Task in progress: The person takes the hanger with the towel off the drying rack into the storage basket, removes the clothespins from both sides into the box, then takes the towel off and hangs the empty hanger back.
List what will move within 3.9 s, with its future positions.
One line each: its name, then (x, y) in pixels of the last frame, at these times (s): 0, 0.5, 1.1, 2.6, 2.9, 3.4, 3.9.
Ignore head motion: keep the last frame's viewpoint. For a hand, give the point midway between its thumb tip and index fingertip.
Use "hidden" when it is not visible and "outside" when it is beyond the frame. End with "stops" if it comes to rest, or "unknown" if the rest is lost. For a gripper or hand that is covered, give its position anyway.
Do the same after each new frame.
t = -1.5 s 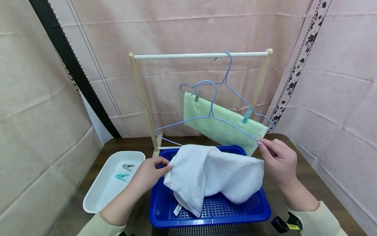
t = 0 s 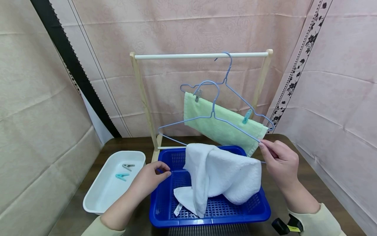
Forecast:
white towel: (217, 174) (215, 175) (214, 175) (212, 175) (211, 175) stops
left hand: (169, 172) (169, 169) (173, 159) (179, 159) (177, 161) (174, 163) (170, 165)

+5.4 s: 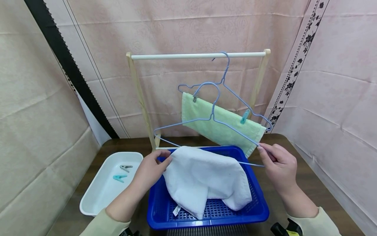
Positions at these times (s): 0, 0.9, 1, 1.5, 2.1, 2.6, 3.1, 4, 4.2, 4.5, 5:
blue wire hanger: (212, 117) (211, 118) (211, 118) (211, 118) (215, 117) (217, 117) (217, 116) (209, 105) (205, 101) (201, 94) (193, 83)
white towel: (204, 178) (205, 178) (205, 178) (205, 178) (205, 184) (203, 190) stops
left hand: (170, 156) (176, 152) (176, 152) (175, 156) (178, 165) (178, 169) (175, 167) (152, 136) (147, 126) (142, 116) (139, 102)
right hand: (258, 148) (257, 148) (256, 148) (256, 148) (259, 148) (259, 148) (260, 147) (257, 131) (253, 126) (246, 118) (236, 104)

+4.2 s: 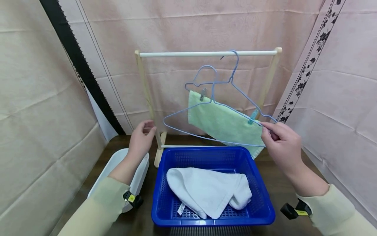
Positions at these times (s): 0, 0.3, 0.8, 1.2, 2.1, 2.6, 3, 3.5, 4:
blue wire hanger: (213, 100) (208, 93) (200, 82) (197, 70) (184, 78) (182, 81) (184, 81) (183, 81) (179, 82)
left hand: (153, 124) (149, 114) (146, 100) (147, 94) stops
right hand: (261, 127) (254, 119) (244, 104) (238, 94) (222, 99) (219, 103) (220, 104) (218, 106) (219, 110)

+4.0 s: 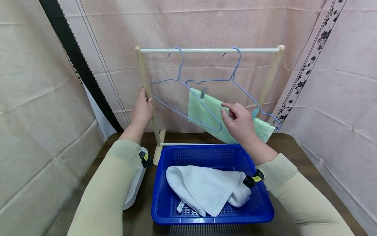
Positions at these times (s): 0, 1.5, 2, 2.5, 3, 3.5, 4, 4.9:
blue notched wire hanger: (233, 79) (233, 79) (233, 79) (232, 78) (232, 79) (231, 79) (233, 77) (249, 72)
light green towel: (220, 119) (220, 119) (220, 119) (226, 121) (231, 122) (232, 123) (234, 123) (248, 123)
grey clothespin: (203, 92) (203, 92) (203, 92) (203, 93) (206, 93) (206, 94) (208, 93) (217, 88)
right hand: (220, 108) (268, 110) (262, 114) (259, 115) (262, 112) (264, 110) (266, 109) (284, 110)

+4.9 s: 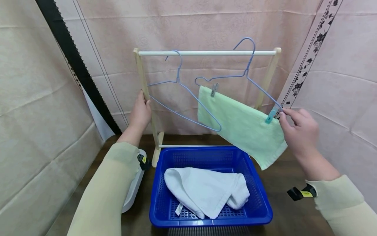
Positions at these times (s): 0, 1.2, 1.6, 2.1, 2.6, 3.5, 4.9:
blue notched wire hanger: (246, 74) (305, 101) (327, 113) (314, 117) (267, 115) (222, 114) (216, 109)
light green towel: (243, 125) (278, 157) (290, 168) (283, 171) (255, 166) (224, 164) (216, 160)
grey clothespin: (214, 90) (248, 112) (259, 120) (245, 130) (216, 136) (183, 142) (176, 137)
left hand: (144, 94) (145, 94) (145, 94) (145, 94) (147, 102) (147, 107) (133, 112)
right hand: (281, 111) (343, 153) (365, 171) (354, 167) (316, 156) (272, 143) (265, 139)

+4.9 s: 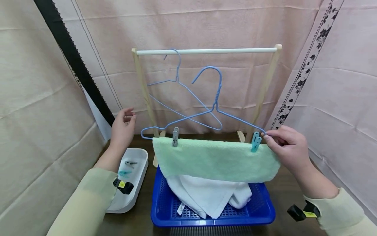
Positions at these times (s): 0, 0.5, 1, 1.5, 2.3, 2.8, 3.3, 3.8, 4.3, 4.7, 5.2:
grey clothespin: (176, 136) (176, 136) (174, 135) (173, 136) (171, 136) (171, 137) (170, 140) (169, 141) (166, 141) (163, 140) (147, 142)
left hand: (133, 112) (123, 123) (139, 136) (157, 140) (170, 135) (171, 136) (169, 139) (167, 141) (163, 140) (156, 137) (140, 141)
right hand: (266, 138) (265, 137) (263, 137) (262, 139) stops

